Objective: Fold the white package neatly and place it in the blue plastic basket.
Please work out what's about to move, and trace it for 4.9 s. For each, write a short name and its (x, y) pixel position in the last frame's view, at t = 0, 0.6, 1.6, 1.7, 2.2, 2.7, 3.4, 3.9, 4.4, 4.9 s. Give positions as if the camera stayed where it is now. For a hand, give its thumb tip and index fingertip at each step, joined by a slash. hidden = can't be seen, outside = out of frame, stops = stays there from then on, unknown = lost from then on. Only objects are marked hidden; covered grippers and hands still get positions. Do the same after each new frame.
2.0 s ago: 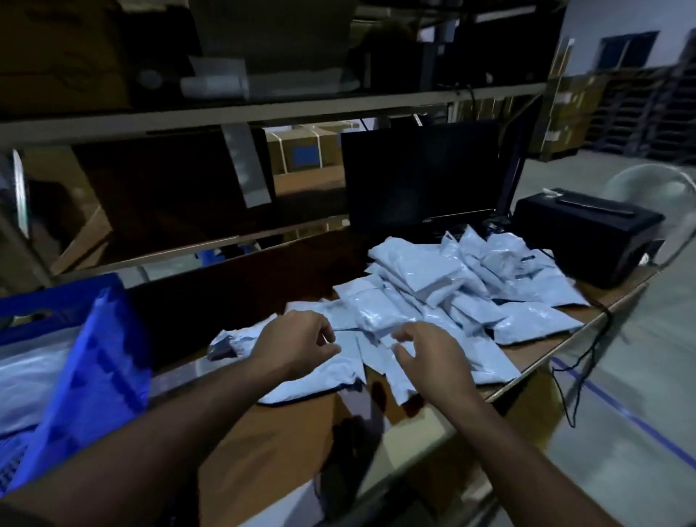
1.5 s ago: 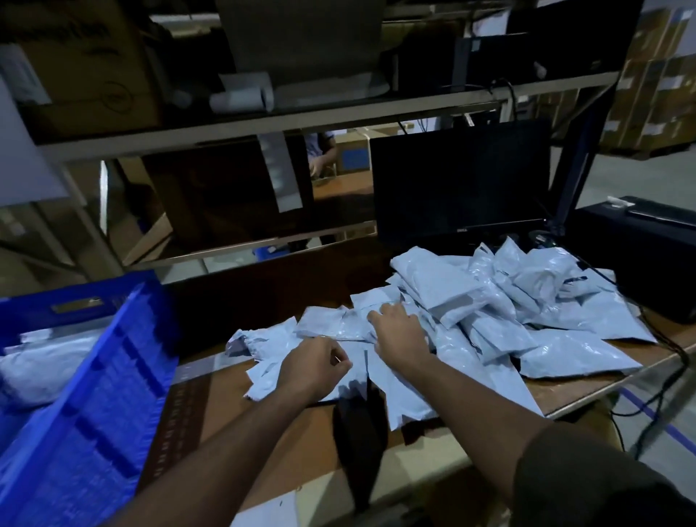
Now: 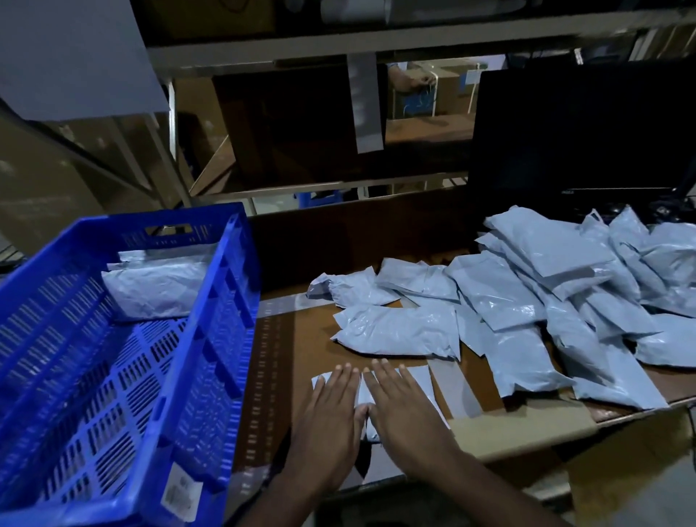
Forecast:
white plastic mailer package: (372, 400) (373, 400) (375, 406) (375, 410) (373, 410) (377, 410) (380, 419) (383, 404) (379, 413) (381, 412)
left hand: (365, 408)/(360, 364) (363, 415)/(357, 367) (363, 423)/(356, 375) (364, 431)/(357, 379) (365, 404)/(359, 373) (368, 415)/(346, 366) (379, 468)/(356, 390) (352, 403)/(317, 357) (372, 417)/(359, 373) (367, 425)/(357, 378)
right hand: (373, 396)/(377, 397) (374, 410)/(372, 364) (374, 416)/(381, 409) (373, 419)/(380, 417) (371, 407)/(369, 376) (382, 425)/(402, 368) (430, 436)/(419, 422) (427, 385)/(431, 359) (382, 406)/(382, 397) (385, 421)/(400, 371)

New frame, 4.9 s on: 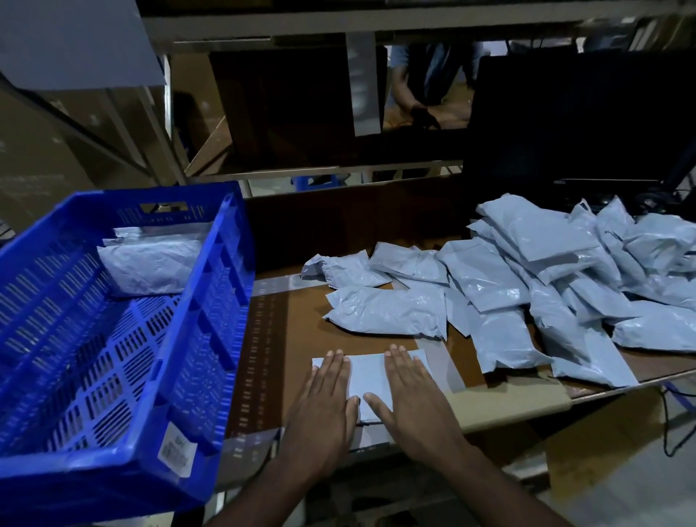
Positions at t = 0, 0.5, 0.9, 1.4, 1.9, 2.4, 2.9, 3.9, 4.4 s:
white plastic mailer package: (369, 385) (378, 386) (366, 387) (365, 389) (370, 390) (375, 392) (369, 376) (241, 272) (86, 255)
left hand: (355, 396)/(347, 354) (359, 394)/(344, 350) (355, 398)/(350, 355) (356, 396)/(350, 359) (359, 398)/(339, 348) (352, 391)/(338, 345) (338, 372)/(328, 330) (137, 256)/(144, 240) (4, 240)/outside
right hand: (372, 392)/(389, 348) (398, 394)/(426, 349) (368, 390)/(368, 372) (364, 394)/(363, 363) (380, 394)/(396, 347) (400, 388)/(420, 347) (406, 347)/(415, 319) (320, 238)/(318, 245) (142, 237)/(122, 218)

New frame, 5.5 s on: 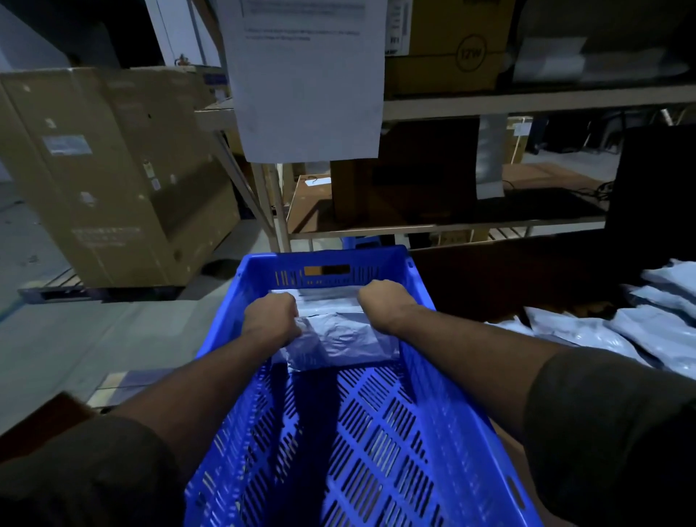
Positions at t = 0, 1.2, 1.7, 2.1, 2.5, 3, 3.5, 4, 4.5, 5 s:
white plastic mailer package: (598, 392) (598, 392) (600, 394) (598, 420) (620, 460) (598, 465) (605, 463) (618, 465) (610, 465) (611, 465)
left hand: (298, 326)/(291, 319) (521, 304)/(512, 288) (590, 381)/(569, 361) (601, 433)/(571, 410) (623, 470)/(588, 436) (614, 485)/(564, 441) (627, 478)/(570, 427) (638, 479)/(579, 416) (626, 482)/(556, 417) (609, 461)/(545, 410)
right hand: (382, 303)/(375, 309) (553, 331)/(540, 311) (645, 409)/(631, 376) (650, 457)/(619, 424) (661, 472)/(615, 426) (627, 477)/(595, 446) (630, 472)/(595, 426) (640, 452)/(613, 409) (653, 465)/(619, 413) (647, 460)/(624, 411)

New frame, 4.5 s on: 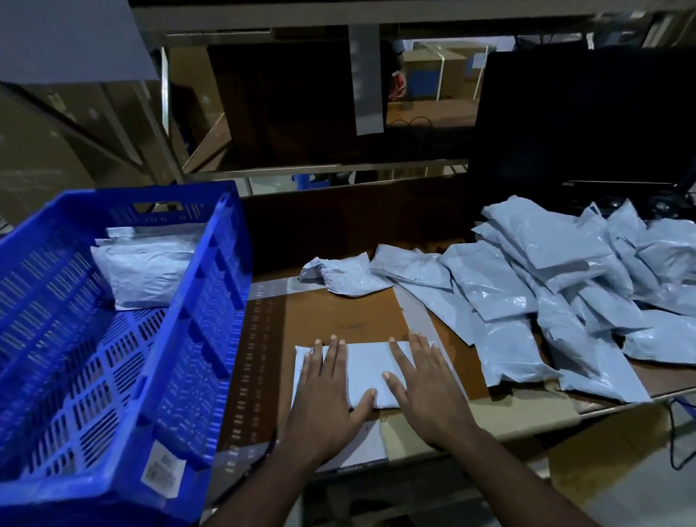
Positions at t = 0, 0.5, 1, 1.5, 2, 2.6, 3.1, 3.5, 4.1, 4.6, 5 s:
white plastic mailer package: (371, 375) (371, 377) (370, 377) (373, 374) (370, 376) (373, 377) (369, 359) (362, 379) (364, 377) (364, 378) (371, 379)
left hand: (371, 387)/(340, 338) (357, 371)/(330, 332) (366, 396)/(361, 353) (363, 371)/(357, 342) (362, 380)/(335, 338) (356, 385)/(329, 331) (321, 367)/(324, 342) (333, 364)/(291, 311) (364, 385)/(358, 345) (364, 385)/(345, 340) (365, 391)/(331, 339)
right hand: (389, 373)/(395, 334) (392, 369)/(404, 332) (380, 388)/(375, 352) (374, 365)/(375, 342) (381, 380)/(403, 337) (396, 406)/(406, 356) (413, 353)/(416, 329) (414, 347)/(425, 314) (371, 381)/(373, 353) (371, 378)/(379, 337) (400, 389)/(414, 340)

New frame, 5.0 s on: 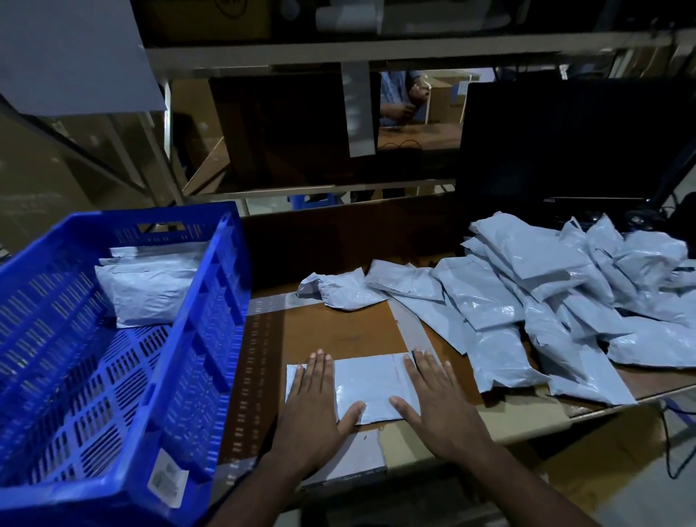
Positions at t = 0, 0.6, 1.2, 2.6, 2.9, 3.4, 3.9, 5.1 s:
white plastic mailer package: (368, 388) (361, 389) (361, 372) (362, 384) (362, 398) (323, 323) (35, 263) (107, 296)
left hand: (363, 400)/(328, 351) (360, 423)/(344, 367) (318, 360)/(295, 323) (319, 362)/(312, 332) (309, 363)/(314, 362) (260, 269)/(270, 258) outside (98, 281)/(94, 280)
right hand: (396, 397)/(409, 350) (397, 393)/(392, 386) (404, 356)/(419, 312) (392, 379)/(422, 344) (390, 365)/(389, 328) (379, 325)/(380, 331) (195, 234)/(197, 225) (199, 256)/(199, 258)

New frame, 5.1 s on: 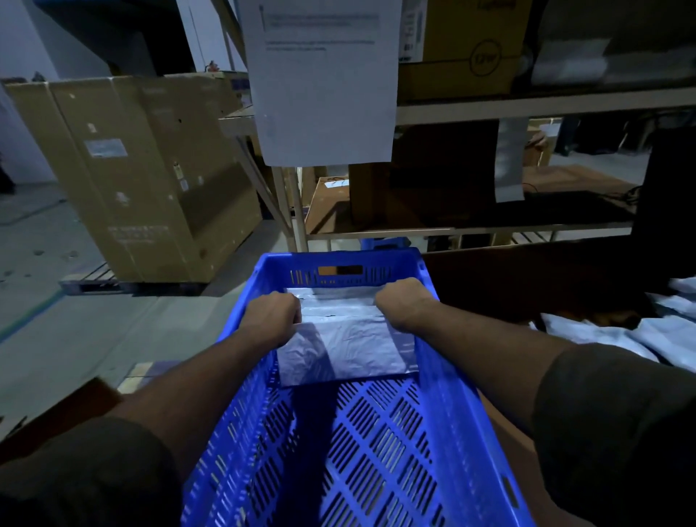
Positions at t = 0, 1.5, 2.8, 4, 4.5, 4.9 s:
white plastic mailer package: (346, 348) (467, 373) stops
white plastic mailer package: outside outside (539, 414) (538, 441) stops
left hand: (291, 323)/(291, 323) outside (577, 436)/(583, 422) (607, 473)/(576, 424) (572, 458)/(551, 415) (587, 472)/(548, 422)
right hand: (394, 303)/(387, 305) outside (692, 444)/(665, 432) (617, 481)/(582, 456) (642, 459)/(618, 422) (646, 476)/(618, 440)

